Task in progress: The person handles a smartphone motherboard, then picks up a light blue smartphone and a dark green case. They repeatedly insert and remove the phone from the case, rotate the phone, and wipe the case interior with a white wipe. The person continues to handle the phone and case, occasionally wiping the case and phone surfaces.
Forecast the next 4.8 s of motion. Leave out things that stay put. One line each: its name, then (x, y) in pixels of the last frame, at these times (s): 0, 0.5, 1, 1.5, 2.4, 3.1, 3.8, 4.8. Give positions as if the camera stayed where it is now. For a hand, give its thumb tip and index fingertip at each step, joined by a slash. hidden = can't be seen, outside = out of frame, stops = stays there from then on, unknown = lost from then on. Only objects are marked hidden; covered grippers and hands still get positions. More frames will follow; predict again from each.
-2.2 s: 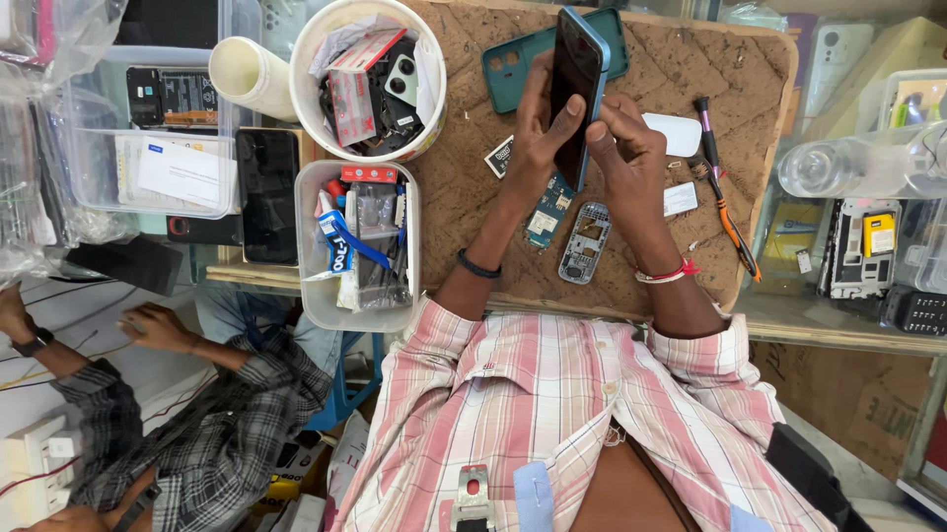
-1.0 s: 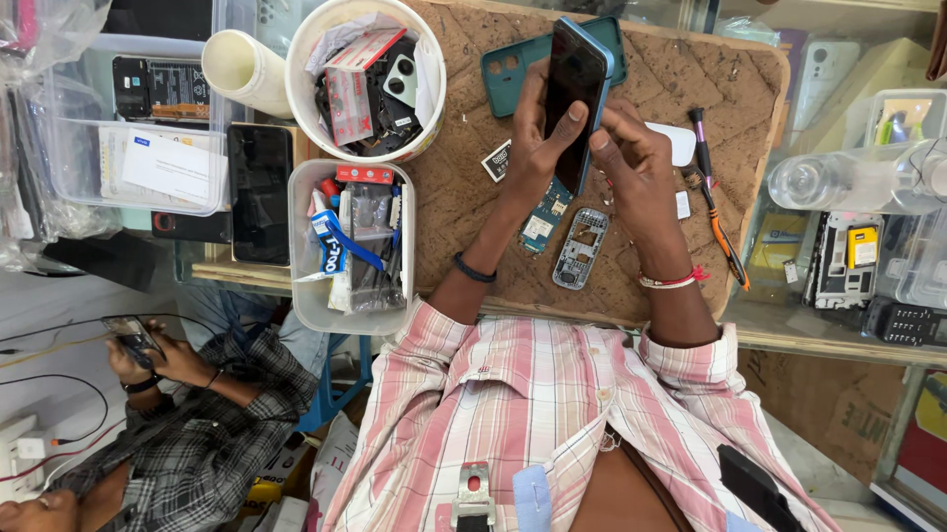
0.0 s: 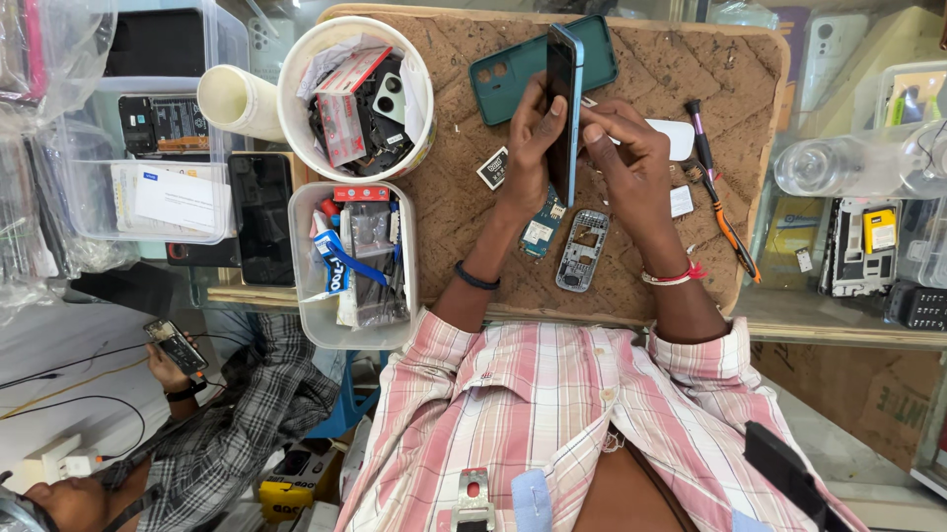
light blue smartphone: (565, 112) (569, 112) (569, 118) (536, 122) (521, 112) (530, 102) (562, 83) (583, 122)
left hand: (561, 105)/(574, 82) (577, 112)/(576, 80) (552, 95)/(587, 71) (488, 76)/(609, 84) (476, 68)/(587, 65) (514, 75)/(538, 52) (509, 79)/(558, 54) (539, 98)/(565, 64)
right hand: (587, 131)/(574, 109) (593, 146)/(582, 127) (603, 119)/(584, 109) (613, 106)/(599, 113) (609, 110)/(613, 80) (594, 122)/(593, 95) (553, 139)/(619, 69) (568, 132)/(624, 72)

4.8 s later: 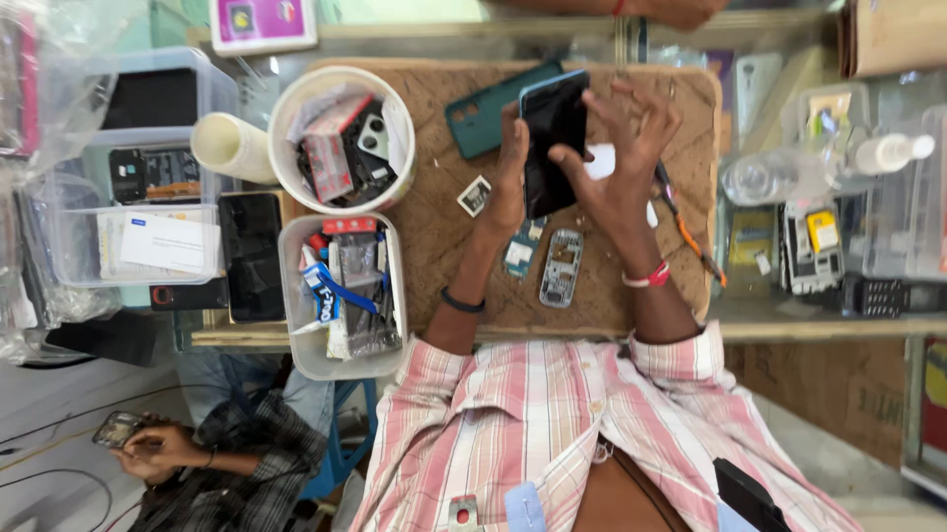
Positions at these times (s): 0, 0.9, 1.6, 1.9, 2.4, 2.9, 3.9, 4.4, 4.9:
light blue smartphone: (555, 143) (561, 159) (556, 168) (558, 168) (556, 176) (549, 181) (564, 168) (566, 194) (577, 246)
left hand: (514, 125)/(534, 96) (518, 123)/(569, 116) (519, 120)/(578, 112) (524, 120)/(576, 105) (528, 126)/(584, 127) (530, 127)/(583, 137) (546, 129)/(576, 122) (564, 153)/(591, 146) (575, 203)/(594, 201)
right hand: (542, 153)/(587, 97) (611, 118)/(615, 105) (613, 116)/(618, 105) (615, 117)/(620, 106) (620, 117)/(623, 117) (620, 136)/(620, 135) (623, 113)/(608, 98) (615, 129)/(599, 137) (602, 183)/(578, 189)

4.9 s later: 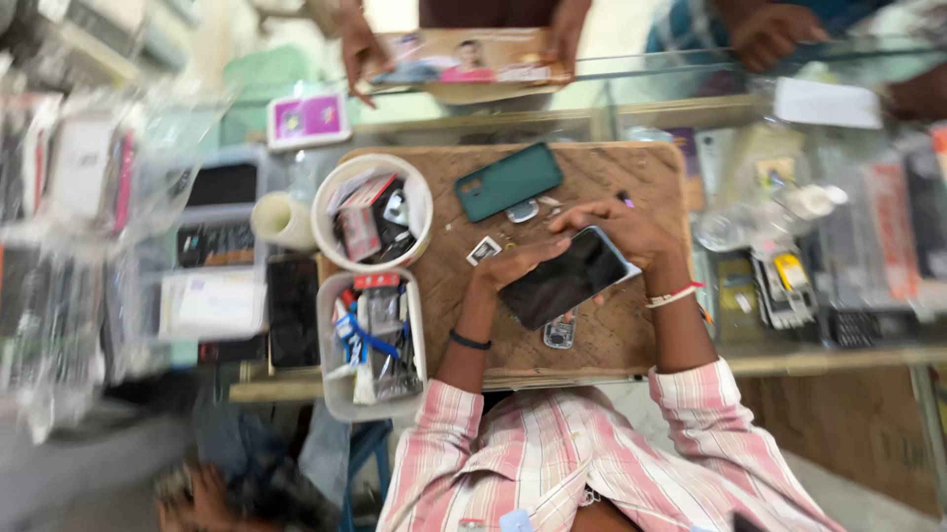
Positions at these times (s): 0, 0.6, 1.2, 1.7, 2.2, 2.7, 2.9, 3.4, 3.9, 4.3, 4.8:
light blue smartphone: (565, 276) (569, 310) (561, 311) (512, 262) (530, 284) (546, 335) (536, 341) (550, 334) (543, 335) (544, 321) (537, 290)
left hand: (558, 242)/(576, 241) (573, 271)/(597, 277) (542, 275)/(578, 254) (473, 235)/(515, 224) (491, 262)/(527, 235) (505, 307)/(530, 271) (488, 320)/(519, 284) (513, 348)/(532, 305) (505, 335)/(549, 302) (502, 308)/(555, 285) (492, 279)/(554, 262)
right hand: (571, 218)/(554, 226) (569, 252)/(547, 260) (656, 204)/(651, 199) (592, 248)/(582, 239) (624, 244)/(628, 223) (581, 314)/(580, 288) (566, 344)/(570, 309) (555, 398)/(562, 331) (553, 396)/(553, 332) (555, 386)/(565, 318) (557, 355)/(569, 304)

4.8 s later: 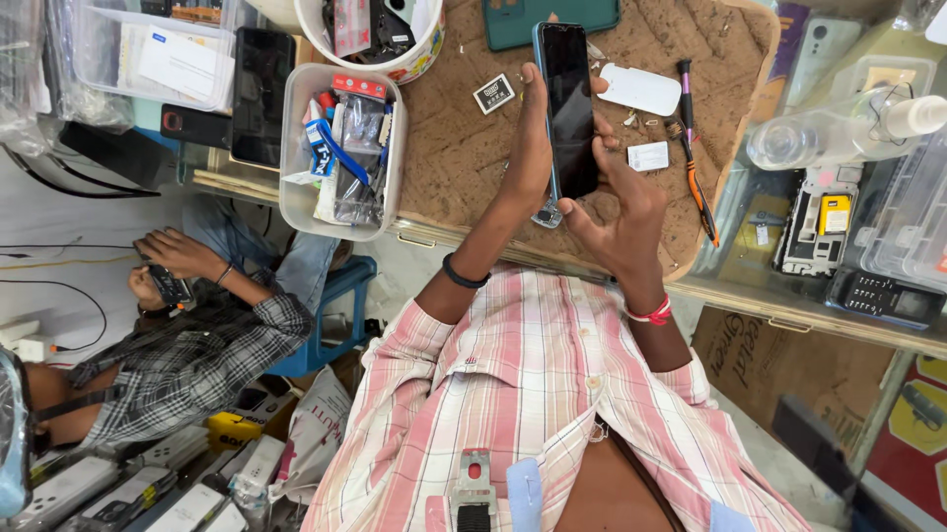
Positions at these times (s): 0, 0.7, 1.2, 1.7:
light blue smartphone: (567, 111) (558, 78) (580, 89) (651, 155)
left hand: (518, 72)/(600, 84) (524, 56)/(580, 39) (550, 73)/(592, 12) (603, 201)/(662, 125)
right hand: (558, 198)/(596, 143) (556, 182)/(593, 121) (589, 191)/(629, 131) (687, 160)/(747, 131)

